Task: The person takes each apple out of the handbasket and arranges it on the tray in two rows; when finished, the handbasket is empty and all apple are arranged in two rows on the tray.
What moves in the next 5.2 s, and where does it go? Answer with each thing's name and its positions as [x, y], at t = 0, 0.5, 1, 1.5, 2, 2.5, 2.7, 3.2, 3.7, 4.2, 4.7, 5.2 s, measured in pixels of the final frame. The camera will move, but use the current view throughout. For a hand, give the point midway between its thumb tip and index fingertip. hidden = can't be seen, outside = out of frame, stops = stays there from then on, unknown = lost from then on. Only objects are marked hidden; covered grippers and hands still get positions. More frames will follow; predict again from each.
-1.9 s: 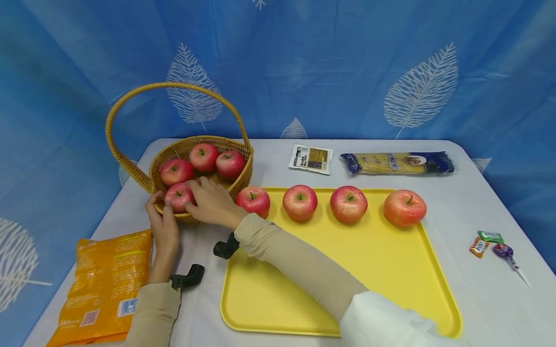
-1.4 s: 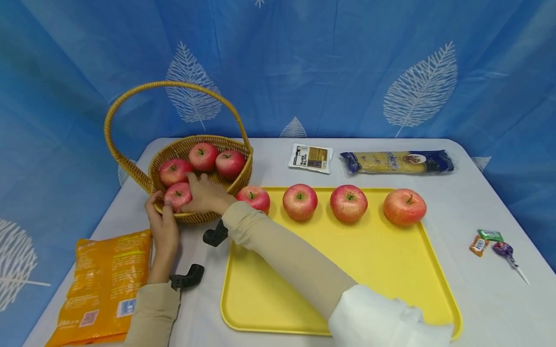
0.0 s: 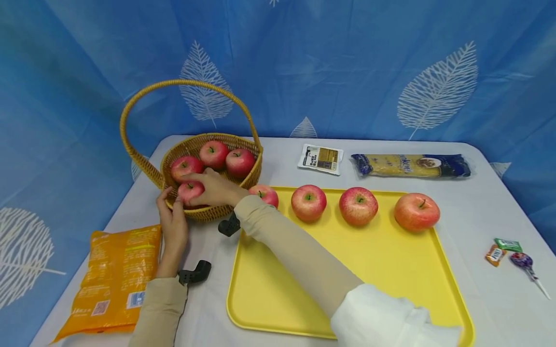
red apple: [191, 193] [192, 190] [196, 188] [203, 187] [213, 192] [235, 245] [243, 264] [248, 276] stops
right hand: [184, 190] [183, 192] [188, 191] [197, 190] [211, 198] [235, 257] [244, 277] [248, 289] [247, 283] [249, 281] [255, 261] [264, 208]

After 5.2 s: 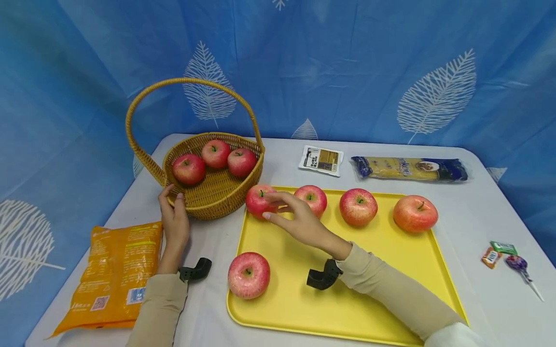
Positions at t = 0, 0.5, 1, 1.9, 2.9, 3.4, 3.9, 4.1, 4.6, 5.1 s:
right hand: [266, 207] [260, 170] [250, 150] [230, 147] [232, 158] [227, 161] stops

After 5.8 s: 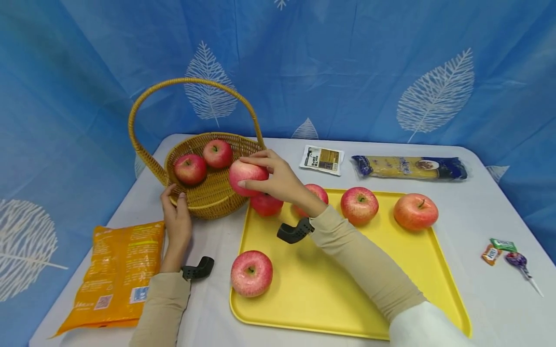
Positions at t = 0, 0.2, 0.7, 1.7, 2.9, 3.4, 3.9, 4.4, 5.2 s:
red apple: [248, 177] [258, 191] [291, 224] [320, 266] [320, 268] [313, 274] stops
right hand: [241, 171] [252, 187] [284, 229] [315, 283] [315, 276] [315, 275] [326, 258] [329, 222] [268, 184]

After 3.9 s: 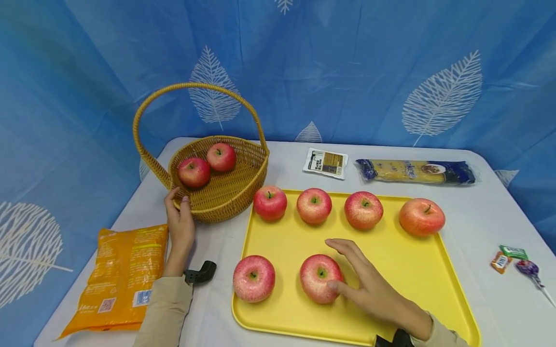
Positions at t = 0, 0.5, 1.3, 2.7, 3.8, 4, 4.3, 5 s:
right hand: [330, 263] [332, 227] [271, 188] [218, 139] [218, 153] [221, 154] [222, 154] [224, 160]

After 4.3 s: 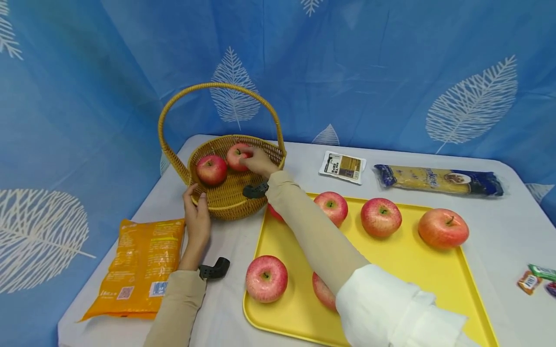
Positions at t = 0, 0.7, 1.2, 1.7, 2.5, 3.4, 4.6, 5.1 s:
red apple: [240, 157] [244, 160] [241, 161] [237, 163] [236, 167] [257, 172] [382, 254] [390, 287]
right hand: [240, 154] [241, 159] [237, 158] [234, 157] [234, 163] [255, 169] [387, 264] [393, 297]

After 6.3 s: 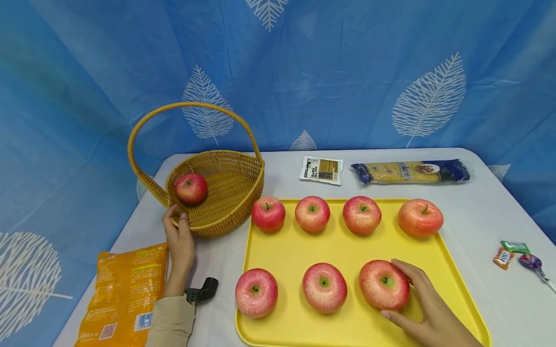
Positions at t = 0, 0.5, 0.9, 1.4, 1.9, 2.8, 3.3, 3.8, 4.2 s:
red apple: [384, 285] [375, 273] stops
right hand: [386, 287] [385, 281] [390, 260] [374, 234] [321, 201] [229, 185] [215, 175] [203, 165] [187, 164]

